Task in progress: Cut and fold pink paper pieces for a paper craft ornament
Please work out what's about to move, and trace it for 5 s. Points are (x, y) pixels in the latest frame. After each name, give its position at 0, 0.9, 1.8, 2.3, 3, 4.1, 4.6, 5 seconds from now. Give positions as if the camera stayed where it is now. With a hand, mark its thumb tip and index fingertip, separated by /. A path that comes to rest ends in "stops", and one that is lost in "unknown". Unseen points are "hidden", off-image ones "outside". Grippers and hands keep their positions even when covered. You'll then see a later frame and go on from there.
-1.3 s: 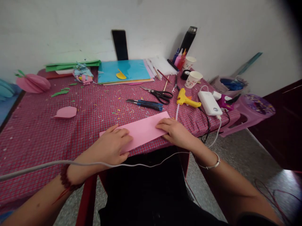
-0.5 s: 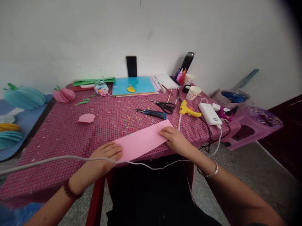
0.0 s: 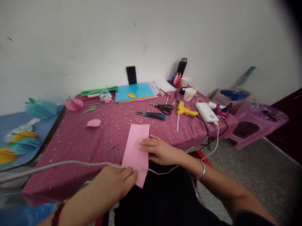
pink paper sheet: (137, 151) (137, 139) (140, 136) (141, 136) (142, 137) stops
left hand: (128, 174)/(135, 177) (139, 127)/(138, 129) (144, 125)/(141, 127) (144, 123)/(144, 125) (144, 132)/(145, 131) (155, 139)/(148, 129) (158, 140)/(149, 129) (154, 140)/(151, 129)
right hand: (148, 157)/(139, 151) (150, 154)/(144, 143) (149, 154)/(143, 150) (152, 152)/(145, 147) (146, 153)/(140, 149) (163, 143)/(160, 142) (164, 141)/(162, 138) (160, 143)/(157, 142)

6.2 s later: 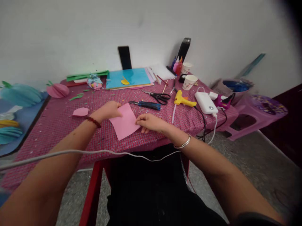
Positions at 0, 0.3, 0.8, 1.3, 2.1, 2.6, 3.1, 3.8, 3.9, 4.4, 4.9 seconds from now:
blue and black utility knife: (147, 105) (147, 105) (147, 105) (145, 105) (152, 120) (151, 125) (152, 125) (154, 126) (155, 126) (151, 126) (148, 127)
left hand: (121, 115)/(121, 112) (128, 123)/(131, 122) (131, 130)/(139, 126) (131, 127)/(138, 125) (133, 129)/(139, 124) (141, 143)/(143, 125) (142, 131)/(142, 118) (137, 125)/(141, 114) stops
right hand: (137, 125)/(136, 126) (139, 126)/(137, 127) (142, 128)/(139, 128) (150, 107)/(148, 102) (159, 118)/(154, 118) (155, 125)/(150, 122) (156, 125)/(151, 123) (158, 128)/(152, 125) (160, 129)/(153, 125) (155, 128)/(149, 125) (153, 130)/(147, 125)

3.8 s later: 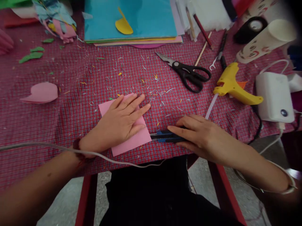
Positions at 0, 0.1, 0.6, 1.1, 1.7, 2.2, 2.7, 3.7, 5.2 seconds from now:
pink paper sheet: (126, 126) (125, 125) (126, 127) (126, 126) (126, 127) (127, 126) (128, 126) (125, 125) (127, 146)
blue and black utility knife: (172, 136) (175, 139) (169, 138) (164, 140) (166, 145) (161, 148) (153, 149) (194, 113) (194, 113)
left hand: (142, 125)/(150, 106) (142, 125)/(150, 106) (143, 124)/(150, 106) (143, 124)/(150, 107) (143, 122)/(145, 101) (143, 123)/(145, 101) (143, 122)/(146, 101) (130, 158)/(130, 122) (113, 142)/(122, 132)
right hand: (178, 140)/(168, 131) (181, 143)/(170, 133) (174, 142)/(164, 132) (171, 144)/(161, 132) (170, 147)/(159, 136) (163, 149)/(155, 140) (154, 150)/(149, 147) (164, 135)/(153, 128) (144, 151)/(136, 146)

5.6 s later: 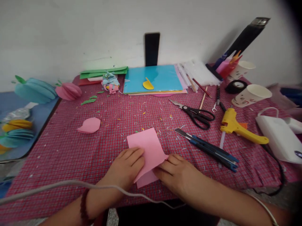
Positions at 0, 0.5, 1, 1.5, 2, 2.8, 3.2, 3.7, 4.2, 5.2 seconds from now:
pink paper sheet: (148, 178) (146, 156) (146, 150) (145, 148) (154, 154) (153, 154) (151, 153) (152, 154) (153, 153) (154, 152)
pink paper rectangle: (147, 152) (132, 112) (129, 115) stops
pink petal-shaped paper template: (91, 126) (91, 126) (91, 126) (91, 126) (91, 126) (91, 126) (91, 126) (91, 126) (129, 143) (152, 152)
left hand: (139, 164)/(145, 160) (122, 115)/(127, 115) (142, 181)/(146, 166) (142, 169)/(148, 168) (145, 157)/(145, 163) (142, 152)/(144, 146) (140, 149)/(144, 148) (101, 143)/(109, 134) (120, 160)/(126, 154) (142, 158)/(149, 159)
right hand: (160, 180)/(154, 175) (161, 182)/(153, 175) (160, 179)/(151, 172) (158, 160)/(157, 164) (171, 161)/(164, 143) (170, 162)/(160, 158) (169, 160)/(159, 155) (167, 158)/(160, 156) (166, 158)/(159, 154) (167, 159)/(162, 160)

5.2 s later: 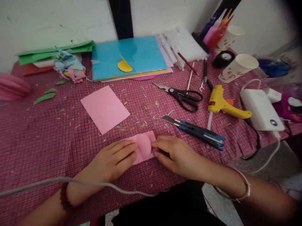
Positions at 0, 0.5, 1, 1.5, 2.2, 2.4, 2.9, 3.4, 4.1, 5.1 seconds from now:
pink petal-shaped paper template: (140, 147) (141, 148) (121, 137) (101, 127) (142, 149) (142, 149) (139, 147) (59, 121) stops

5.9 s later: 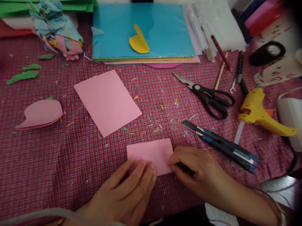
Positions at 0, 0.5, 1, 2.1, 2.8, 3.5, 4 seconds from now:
left hand: (143, 192)/(155, 177) (156, 204)/(156, 183) (160, 212)/(156, 184) (155, 204)/(154, 181) (143, 206)/(139, 185) (132, 220)/(135, 200) (78, 147)/(82, 124)
right hand: (174, 163)/(172, 171) (174, 164)/(173, 171) (173, 165)/(169, 171) (165, 185)/(155, 173) (184, 179)/(167, 172) (189, 178)/(173, 171) (210, 179)/(201, 172)

